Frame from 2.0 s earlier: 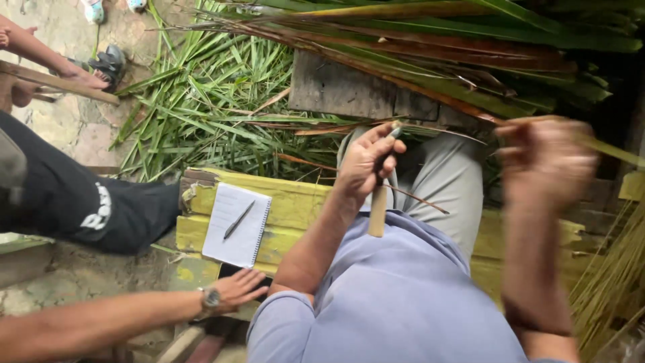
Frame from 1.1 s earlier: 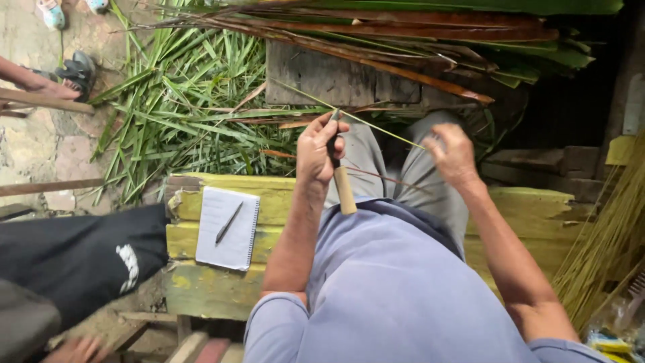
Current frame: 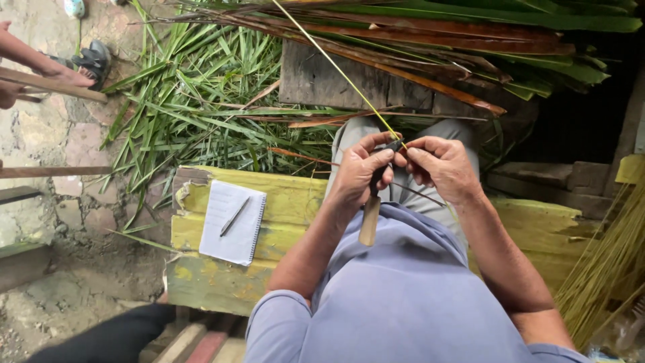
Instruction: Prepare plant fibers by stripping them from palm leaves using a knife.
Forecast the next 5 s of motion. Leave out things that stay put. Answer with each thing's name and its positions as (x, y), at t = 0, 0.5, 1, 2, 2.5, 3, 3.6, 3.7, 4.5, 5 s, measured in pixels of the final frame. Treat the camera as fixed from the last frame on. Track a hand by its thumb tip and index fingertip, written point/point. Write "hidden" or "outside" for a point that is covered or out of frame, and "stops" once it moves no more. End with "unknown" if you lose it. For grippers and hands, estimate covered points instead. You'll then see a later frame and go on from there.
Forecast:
knife with wooden handle: (375, 193) (374, 196) (369, 190) (371, 188) (368, 185) (347, 166) (312, 144) (308, 143) (261, 130) (390, 200)
thin yellow-green palm rib: (335, 66) (354, 68) (330, 72) (333, 73) (344, 78) (328, 84) (367, 138) (371, 140) (411, 94) (358, 71)
left hand: (388, 151)/(390, 136) (390, 153)/(392, 136) (383, 148)/(384, 132) (382, 144)/(383, 130) (380, 142)/(382, 126) (351, 121)/(349, 106) (300, 104)/(298, 92) (295, 102)/(293, 92) (232, 95)/(236, 92) (409, 159)/(410, 146)
right hand: (414, 152)/(407, 149) (415, 153)/(412, 152) (415, 161)/(413, 159) (414, 161)/(413, 155) (420, 167)/(418, 160) (425, 181)/(423, 174) (464, 208)/(458, 201) (475, 209)/(469, 202) (518, 193)/(513, 186) (427, 164)/(428, 158)

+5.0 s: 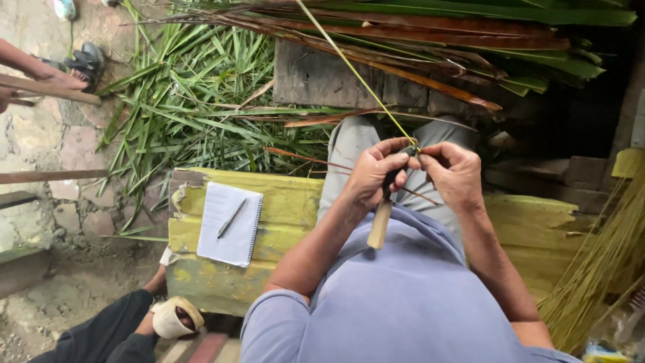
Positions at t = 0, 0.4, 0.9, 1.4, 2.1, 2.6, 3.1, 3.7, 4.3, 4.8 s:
knife with wooden handle: (386, 197) (384, 194) (340, 161) (376, 193) (369, 175) (351, 160) (351, 171) (371, 188) (360, 176) (327, 152)
thin yellow-green palm rib: (352, 68) (347, 68) (331, 88) (354, 73) (350, 80) (344, 97) (356, 92) (368, 92) (375, 117) (403, 153)
left hand: (404, 155)/(406, 142) (400, 152)/(400, 139) (344, 113)/(342, 96) (394, 147)/(392, 133) (380, 132)/(376, 117) (349, 113)/(348, 99) (354, 129)/(350, 118) (391, 148)/(395, 132) (367, 128)/(369, 111) (320, 97)/(323, 83)
right hand: (422, 159)/(424, 153) (419, 158)/(419, 154) (429, 185)/(428, 181) (435, 166)/(434, 162) (428, 173)/(427, 172) (459, 204)/(457, 186) (430, 168)/(431, 160) (430, 164)/(431, 158) (428, 181)/(428, 176) (463, 205)/(459, 196)

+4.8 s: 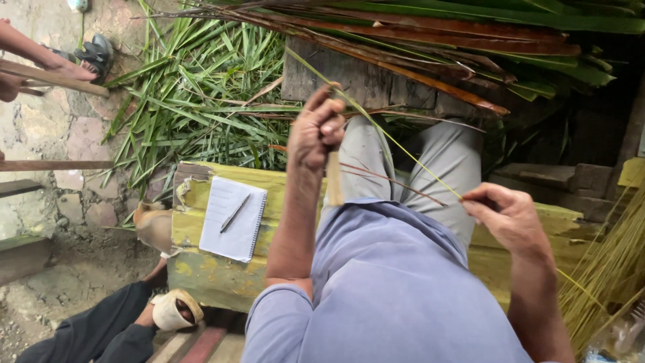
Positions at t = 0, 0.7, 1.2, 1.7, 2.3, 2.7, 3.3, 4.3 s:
knife with wooden handle: (333, 151) (387, 190) (346, 162) (393, 195) (361, 161) (335, 147) (323, 143) (381, 176)
thin yellow-green palm rib: (409, 155) (434, 124) (430, 99) (397, 117) (425, 179) (419, 170) (460, 203) (429, 154)
left hand: (328, 97)/(331, 83) (392, 149)/(391, 138) (346, 110)/(345, 109) (413, 150)/(415, 138) (362, 112)/(365, 101) (325, 100)/(325, 87) (308, 102)/(302, 92) (391, 133)/(392, 121)
right hand: (467, 209)/(464, 200) (456, 161)/(455, 158) (457, 159)/(457, 156) (436, 173)/(437, 167) (466, 207)/(462, 193) (478, 215)/(475, 211) (505, 226)/(501, 218) (464, 189)/(462, 185)

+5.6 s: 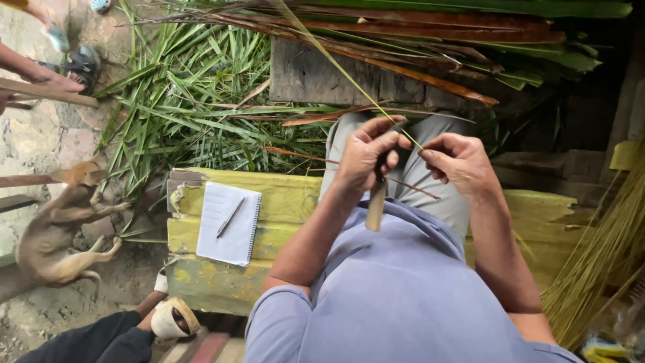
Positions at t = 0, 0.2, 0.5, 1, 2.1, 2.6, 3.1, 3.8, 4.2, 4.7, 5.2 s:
knife with wooden handle: (380, 177) (350, 156) (358, 165) (356, 160) (379, 187) (347, 156) (387, 196) (343, 156) (384, 193) (368, 173) (324, 143)
thin yellow-green palm rib: (363, 92) (341, 93) (340, 80) (342, 85) (335, 66) (327, 83) (333, 70) (335, 84) (346, 70) (348, 78) (353, 112)
left hand: (394, 133)/(395, 116) (354, 109)/(351, 92) (366, 118)/(366, 100) (364, 116)/(364, 101) (394, 145)/(394, 131) (353, 112)/(347, 97) (406, 152)/(406, 134) (346, 108)/(344, 89) (401, 146)/(400, 128) (380, 128)/(377, 114) (314, 97)/(311, 83)
right hand: (427, 155)/(427, 151) (437, 162)/(436, 159) (437, 161)/(437, 158) (435, 164)/(435, 160) (426, 164)/(424, 157) (441, 178)/(438, 169) (432, 163)/(433, 154) (444, 183)/(445, 173) (438, 167)/(438, 160) (444, 179)/(445, 171) (475, 194)/(473, 184)

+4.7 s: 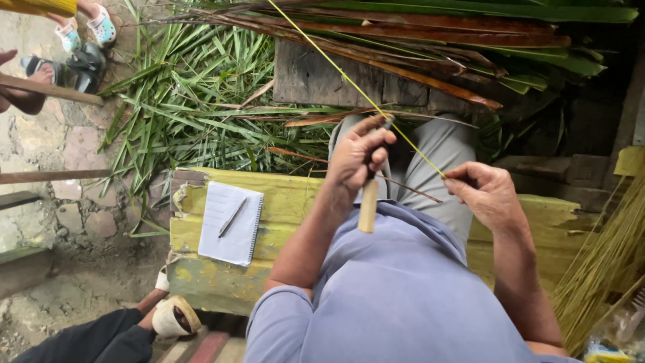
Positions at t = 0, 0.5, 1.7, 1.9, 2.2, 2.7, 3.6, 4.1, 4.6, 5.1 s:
knife with wooden handle: (371, 176) (327, 146) (351, 162) (368, 179) (344, 162) (278, 121) (322, 139) (325, 165) (334, 167) (380, 175)
thin yellow-green palm rib: (352, 83) (356, 116) (339, 88) (350, 88) (407, 161) (638, 297) hidden hidden hidden hidden
long orange-brown palm leaf: (386, 68) (386, 68) (386, 68) (386, 68) (386, 68) (386, 68) (386, 68) (388, 49) (366, 62) (332, 46)
left hand: (383, 133)/(380, 118) (318, 100)/(315, 87) (356, 115)/(354, 99) (376, 132)/(373, 116) (335, 127)/(345, 115) (270, 82)/(277, 77) (318, 100)/(318, 98) (313, 128)/(314, 124) (320, 128)/(320, 124) (381, 133)/(373, 112)
right hand: (446, 184)/(448, 175) (478, 199)/(476, 189) (445, 185)/(448, 176) (445, 185)/(447, 176) (485, 233)/(486, 225) (611, 326)/(622, 320) (587, 222)/(595, 221) (441, 81)/(439, 78) (424, 98)/(427, 93) (411, 117)/(405, 123)

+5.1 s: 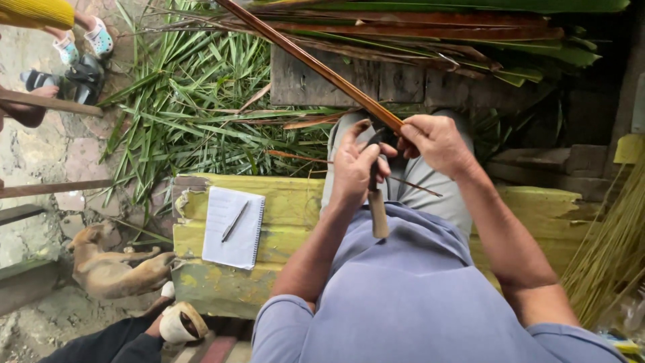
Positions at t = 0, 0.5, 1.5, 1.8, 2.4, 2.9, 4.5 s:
knife with wooden handle: (374, 188) (374, 187) (356, 176) (335, 168) (355, 175) (375, 179) (338, 171)
long orange-brown palm leaf: (317, 66) (315, 73) (301, 94) (329, 116) (421, 157) (460, 169) (422, 73)
left hand: (374, 146)/(365, 124) (379, 144)/(375, 125) (365, 134)/(357, 119) (337, 125)/(327, 119) (356, 134)/(345, 131) (375, 140)/(366, 131) (336, 137)/(335, 122)
right hand: (404, 128)/(398, 134) (396, 134)/(389, 140) (409, 153)/(402, 150) (462, 165)/(455, 172) (443, 167)/(434, 166) (421, 159)/(414, 154) (624, 101)/(619, 106)

